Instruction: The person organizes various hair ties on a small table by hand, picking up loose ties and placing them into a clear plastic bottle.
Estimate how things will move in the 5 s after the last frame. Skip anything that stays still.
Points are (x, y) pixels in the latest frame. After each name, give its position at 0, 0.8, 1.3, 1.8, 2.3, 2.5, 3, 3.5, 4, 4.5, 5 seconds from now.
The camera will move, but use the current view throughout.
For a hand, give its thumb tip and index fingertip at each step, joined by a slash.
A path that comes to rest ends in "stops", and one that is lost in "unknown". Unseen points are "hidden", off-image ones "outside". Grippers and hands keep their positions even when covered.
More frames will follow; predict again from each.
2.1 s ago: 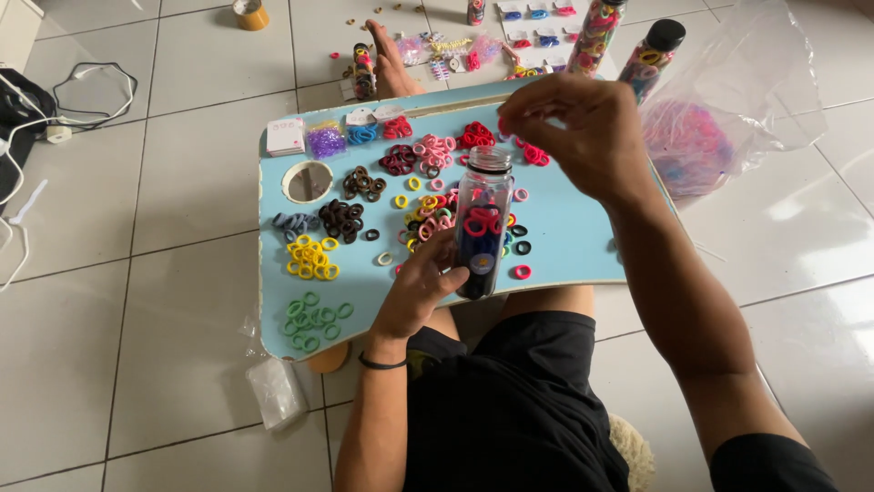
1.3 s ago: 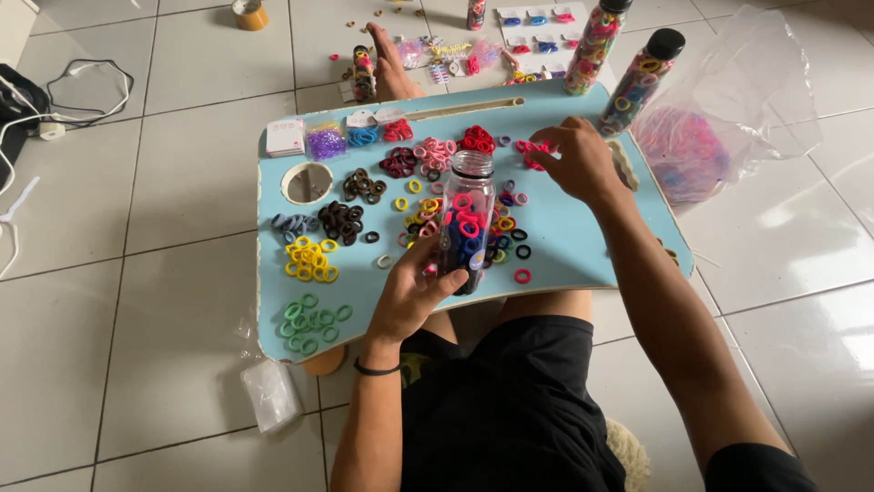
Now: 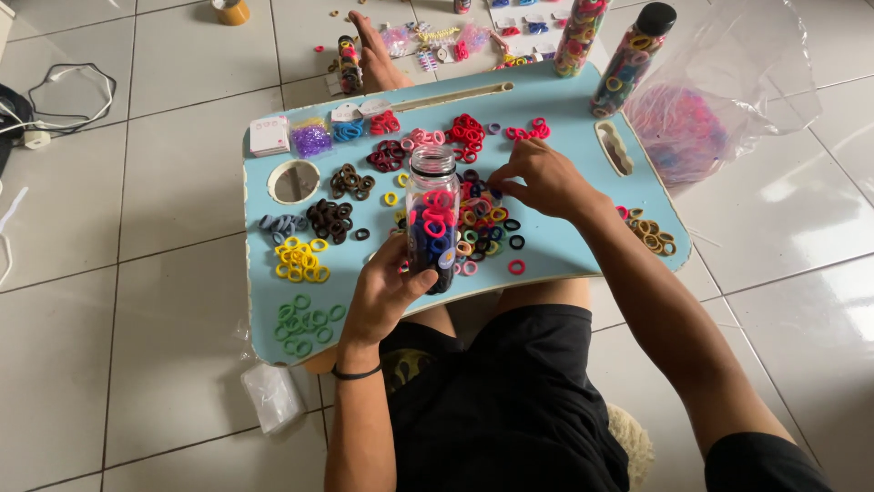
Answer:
clear open plastic bottle: (433, 221) (469, 230) (409, 218) (394, 220) (413, 221) (428, 223) (439, 222) (445, 225) (450, 227) (470, 232) (460, 229)
hot pink hair tie: hidden hidden hidden hidden (492, 201) (502, 179) (497, 146) hidden hidden hidden hidden
left hand: (438, 272)/(433, 244) (462, 282)/(453, 240) (418, 272)/(408, 246) (406, 274)/(396, 249) (421, 273)/(409, 254) (435, 274)/(422, 248) (441, 275)/(427, 244) (443, 279)/(437, 246) (453, 282)/(440, 247) (467, 286)/(451, 239) (461, 283)/(447, 242)
right hand: (501, 184)/(491, 180) (490, 152)/(489, 134) (503, 177)/(501, 168) (526, 174)/(520, 160) (492, 207)/(492, 196) (506, 179)/(502, 175) (501, 149)/(502, 132) (539, 94)/(536, 87) (518, 146)/(524, 140) (487, 166)/(488, 156) (523, 157)/(526, 146)

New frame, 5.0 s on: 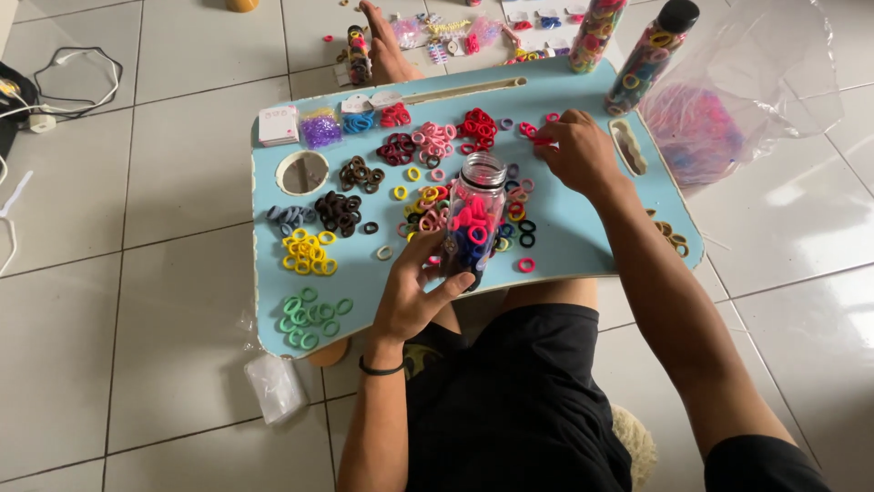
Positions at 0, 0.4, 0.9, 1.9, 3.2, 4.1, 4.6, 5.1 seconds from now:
clear open plastic bottle: (474, 221) (425, 211) (367, 192) (490, 122) (492, 129) (494, 127) (496, 136) (492, 120)
hot pink hair tie: hidden hidden hidden hidden hidden (539, 126) (508, 71) hidden
left hand: (473, 277)/(460, 235) (452, 266)/(437, 218) (402, 248)/(386, 187) (503, 150)/(491, 129) (505, 167)/(498, 138) (506, 161)/(498, 140) (503, 160)/(501, 126) (502, 152)/(496, 130)
right hand: (536, 150)/(539, 140) (538, 129)/(550, 125) (539, 126)/(552, 124) (549, 110)/(555, 109) (555, 111)/(555, 100) (542, 124)/(543, 117) (511, 71)/(513, 59) (594, 334)/(578, 350)

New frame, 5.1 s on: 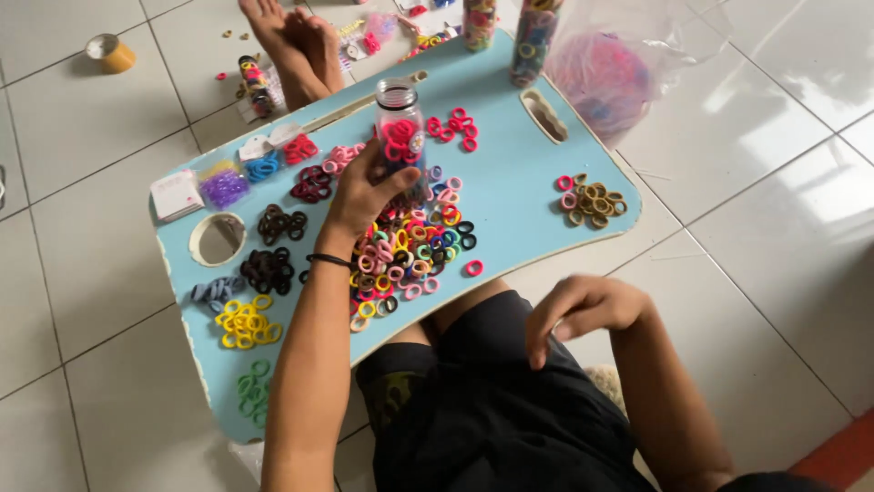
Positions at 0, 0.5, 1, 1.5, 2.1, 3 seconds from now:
clear open plastic bottle: (402, 139) (452, 188) (420, 141) stops
hot pink hair tie: (564, 183) (564, 183) (564, 183) (564, 183) (564, 183) (523, 147)
left hand: (420, 170)/(409, 147) (470, 217)/(460, 190) (436, 169)/(427, 145) (436, 168)/(426, 145) (434, 174)/(430, 150) (436, 173)/(426, 143)
right hand: (550, 344)/(540, 362) (518, 296)/(514, 304) (512, 283)/(509, 283) (539, 318)/(531, 312) (444, 63)/(437, 52) (528, 150)/(519, 135)

